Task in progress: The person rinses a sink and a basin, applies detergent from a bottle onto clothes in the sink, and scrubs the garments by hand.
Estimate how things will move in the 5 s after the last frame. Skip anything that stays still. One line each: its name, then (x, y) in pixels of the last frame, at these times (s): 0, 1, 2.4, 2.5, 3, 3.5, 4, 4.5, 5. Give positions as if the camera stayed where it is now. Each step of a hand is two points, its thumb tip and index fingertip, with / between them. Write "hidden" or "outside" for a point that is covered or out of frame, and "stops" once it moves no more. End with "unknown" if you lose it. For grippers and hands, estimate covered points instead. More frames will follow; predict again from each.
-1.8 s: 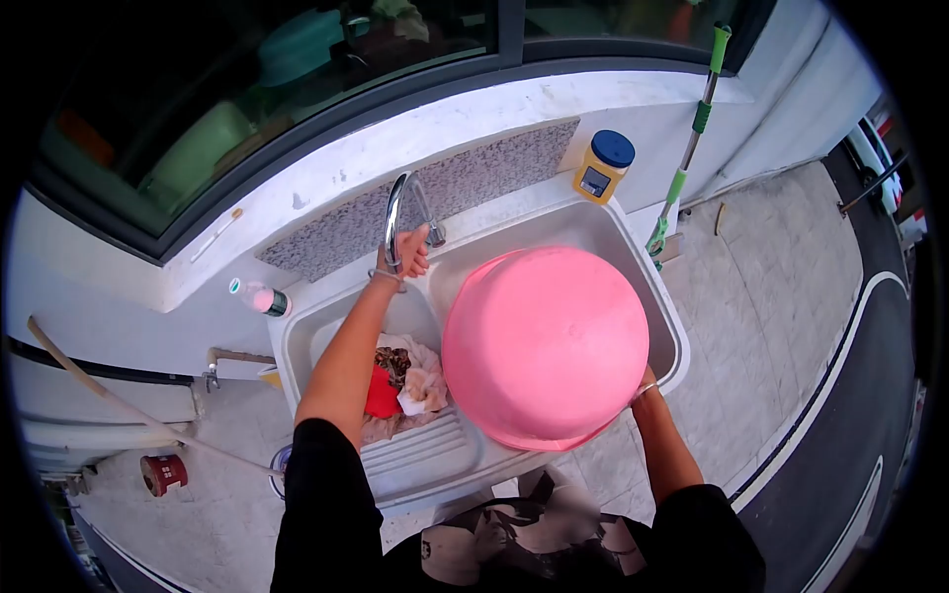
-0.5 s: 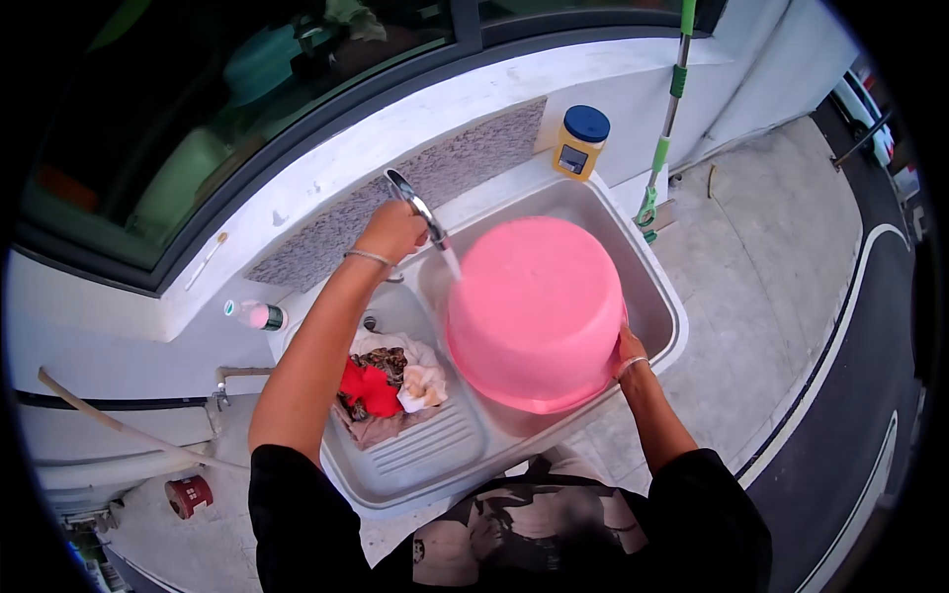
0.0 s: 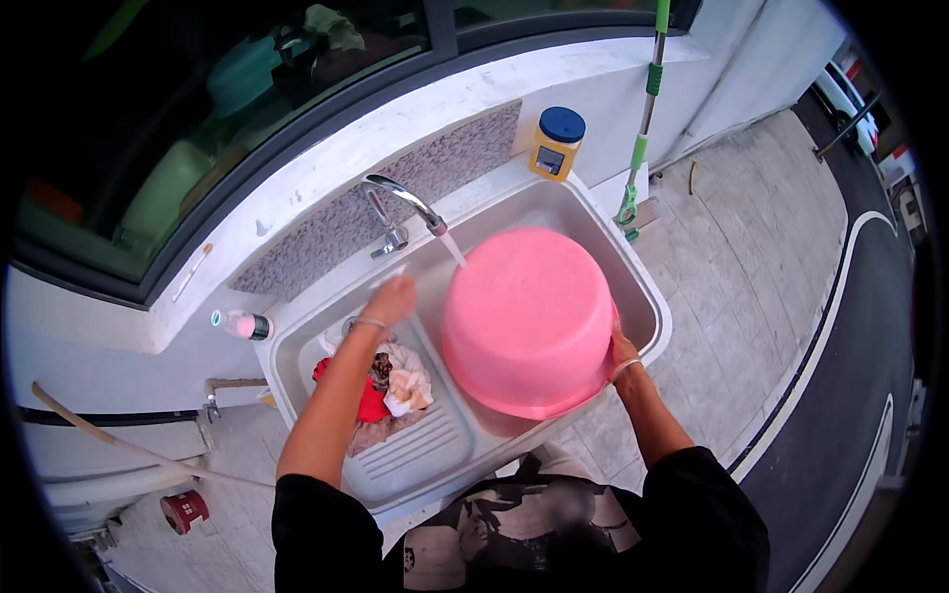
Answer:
pink plastic basin: (526, 322) (505, 300) (621, 286) (631, 296) (578, 329) (618, 343) (597, 301) (554, 300) (557, 307)
chrome gooseneck faucet: (396, 196) (396, 196) (396, 196) (396, 196) (396, 196) (396, 196) (360, 209) (350, 218) (358, 208)
left hand: (414, 289)/(414, 282) (410, 306)/(404, 297) (504, 259)/(505, 240) (509, 269)/(506, 249) (482, 339)/(468, 304) (430, 259)/(406, 245) (378, 241)/(361, 234) (328, 259)/(335, 256) (376, 252)/(373, 255)

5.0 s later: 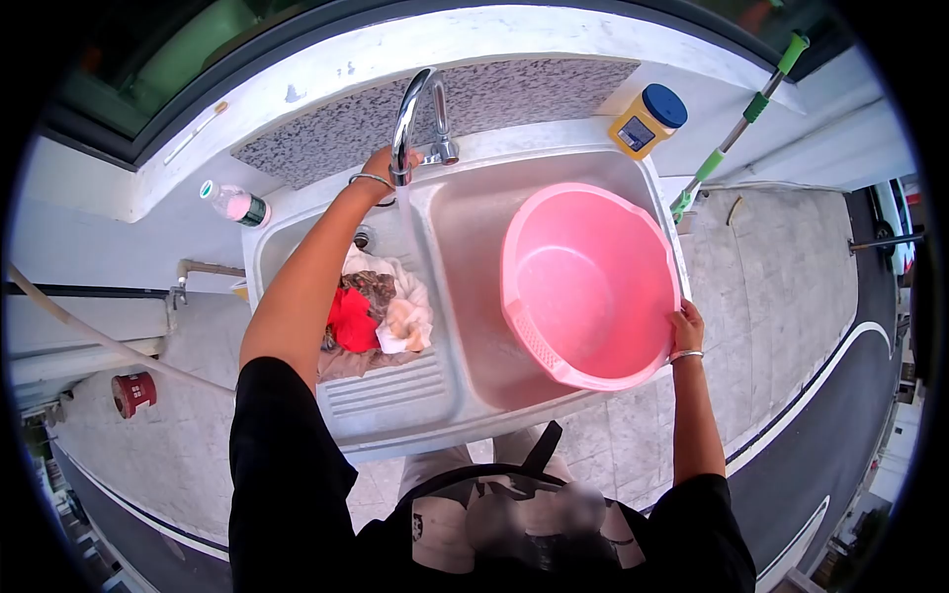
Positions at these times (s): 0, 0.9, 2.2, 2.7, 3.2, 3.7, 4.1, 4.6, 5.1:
pink plastic basin: (590, 286) (568, 284) (562, 279) (652, 261) (683, 290) (501, 205) (196, 392) (225, 458) (246, 417)
left hand: (419, 160)/(413, 162) (449, 131)/(443, 152) (288, 393)/(292, 385) (343, 439)/(346, 431) (321, 462)/(323, 455) (313, 501)/(312, 495) (313, 510)/(314, 506) (309, 536)/(312, 533) (314, 528)/(317, 524)
right hand: (671, 311)/(674, 295) (654, 308)/(659, 288) (654, 297)/(657, 290) (756, 199)/(747, 164) (699, 164)/(688, 149) (616, 278)/outside (166, 412)/(171, 384) (306, 419)/(312, 407) (322, 399)/(337, 385)

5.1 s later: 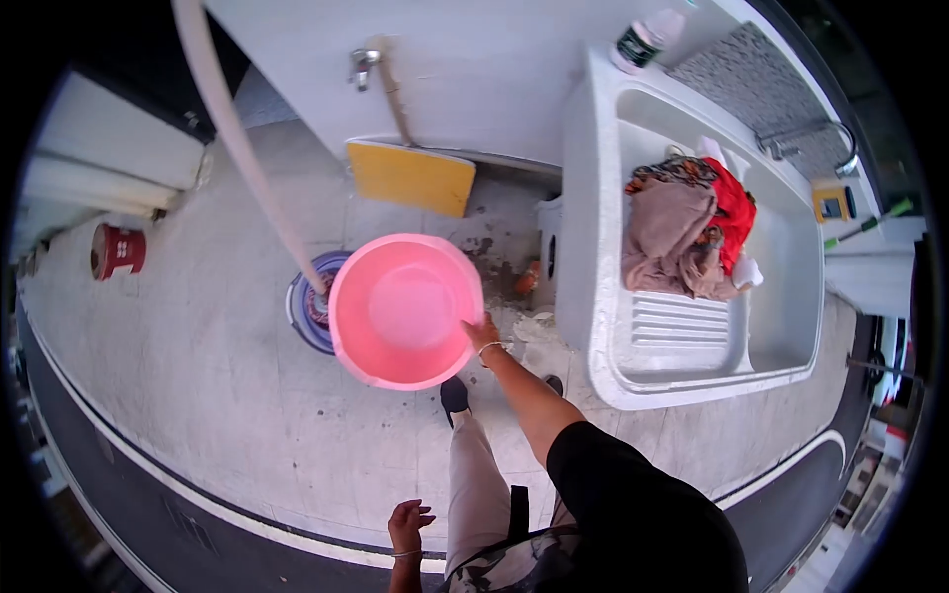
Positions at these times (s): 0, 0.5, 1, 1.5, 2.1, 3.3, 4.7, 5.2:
pink plastic basin: (406, 311) (485, 307) stops
red garment: (731, 213) (731, 213) (732, 204) (757, 251) (843, 287) (741, 293) (752, 286) (752, 286)
dusty pink-brown garment: (667, 237) (667, 237) (667, 237) (667, 237) (667, 237) (734, 255) (771, 248) (771, 248)
dark patterned garment: (670, 172) (670, 172) (670, 172) (670, 172) (670, 172) (679, 202) (657, 207) (657, 207)
clear bottle of pink detergent: (648, 39) (648, 39) (648, 39) (648, 39) (648, 39) (648, 39) (656, 45) (728, 64)
white and green bottle cap: (690, 2) (690, 2) (690, 2) (690, 2) (690, 2) (690, 2) (678, 11) (762, 41)
left hand: (415, 509)/(419, 503) (439, 470)/(437, 458) (709, 348)/(721, 310) (801, 245)/(795, 231) (903, 266)/(902, 254) (734, 250)/(746, 192) (688, 26)/(667, 2) (770, 57)/(754, 34)
right hand: (458, 323)/(478, 310) (474, 397)/(488, 371) (776, 241)/(798, 213) (803, 249)/(797, 245) (869, 276)/(867, 263) (768, 256)/(774, 223) (785, 298)/(784, 285) (802, 297)/(803, 277)

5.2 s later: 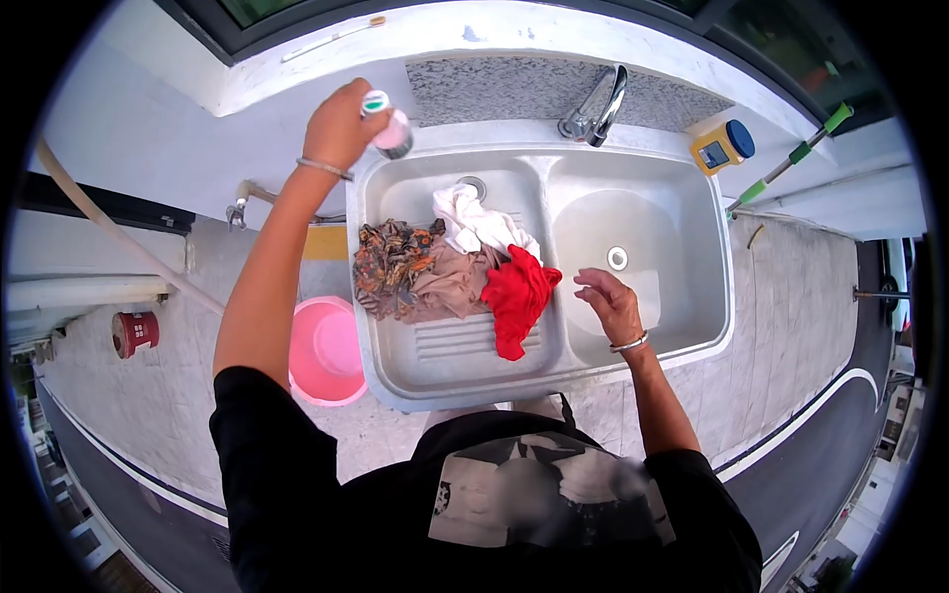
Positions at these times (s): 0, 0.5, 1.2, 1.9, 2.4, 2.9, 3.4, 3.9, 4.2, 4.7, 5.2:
red garment: (519, 298) (519, 298) (538, 324) (555, 349) (557, 349) (589, 310) (535, 325) (549, 321) (549, 321) (525, 324) (521, 320)
white garment: (480, 221) (480, 221) (480, 221) (466, 217) (482, 199) stops
clear bottle of pink detergent: (390, 129) (558, 321) (634, 357) (644, 375) (641, 362) (661, 361) (627, 344) (593, 356) (576, 358) (568, 339) (579, 340)
white and green bottle cap: (375, 102) (548, 279) (646, 317) (657, 336) (644, 323) (668, 320) (609, 321) (569, 338) (544, 348) hidden hidden
left hand: (388, 110)/(368, 101) (552, 297)/(548, 269) (531, 314)/(527, 301) (514, 257)/(527, 230) (539, 313)/(531, 308) (575, 274)/(575, 279) (490, 324)/(478, 315) (567, 349)/(568, 336) (553, 340)/(546, 346) (504, 308)/(496, 306) (491, 306)/(480, 303)
right hand: (584, 294)/(583, 272) (548, 353)/(558, 283) (625, 370)/(643, 328) (633, 391)/(653, 349) (628, 380)/(649, 332) (650, 375)/(669, 332) (623, 376)/(639, 323) (595, 385)/(597, 339) (588, 380)/(588, 336) (572, 366)/(571, 321) (575, 348)/(566, 318)

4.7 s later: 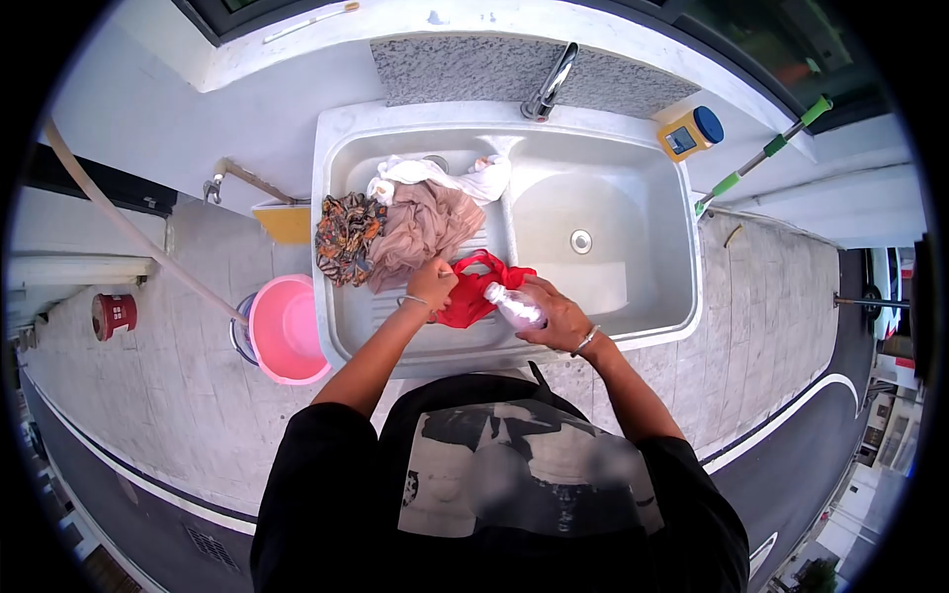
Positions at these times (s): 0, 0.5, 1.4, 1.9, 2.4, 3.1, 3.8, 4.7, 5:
clear bottle of pink detergent: (517, 307) (528, 306) (543, 289) (522, 270) (495, 264) (487, 231) (505, 175) (315, 97) (319, 99)
left hand: (457, 278)/(450, 277) (445, 276)/(434, 273) (421, 302)/(407, 308) (434, 312)/(428, 300) (427, 314)/(424, 307) (410, 241)/(412, 238) (449, 219)/(444, 202) (412, 255)/(405, 215) (403, 258)/(394, 225)
right hand: (522, 334)/(520, 289) (525, 317)/(518, 289) (546, 297)/(524, 275) (537, 286)/(535, 252) (520, 281)/(510, 249) (491, 262)/(501, 216) (498, 203)/(519, 158) (309, 125)/(327, 84) (318, 130)/(340, 82)

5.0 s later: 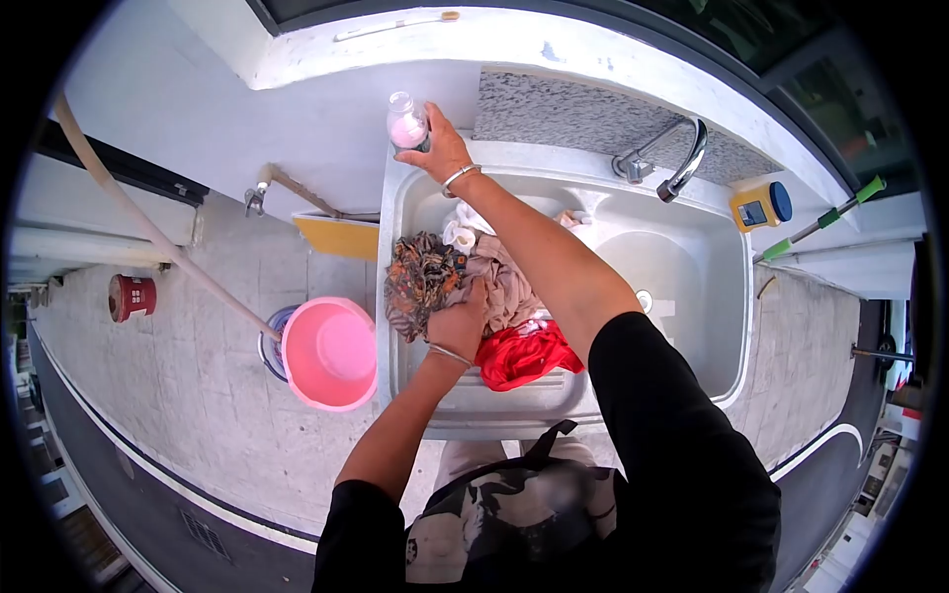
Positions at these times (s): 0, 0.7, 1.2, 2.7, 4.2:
dusty pink-brown garment: (504, 285) (489, 286) (464, 207) (601, 303) (575, 342)
clear bottle of pink detergent: (408, 126) (424, 138) stops
white and green bottle cap: hidden (430, 319) outside hidden (496, 277)
left hand: (480, 318)/(475, 281) (452, 278)/(447, 248) unknown
right hand: (398, 159)/(427, 105) (524, 272)/(514, 257) (521, 294)/(510, 255) (687, 186)/(677, 189) (598, 348)/(598, 277)

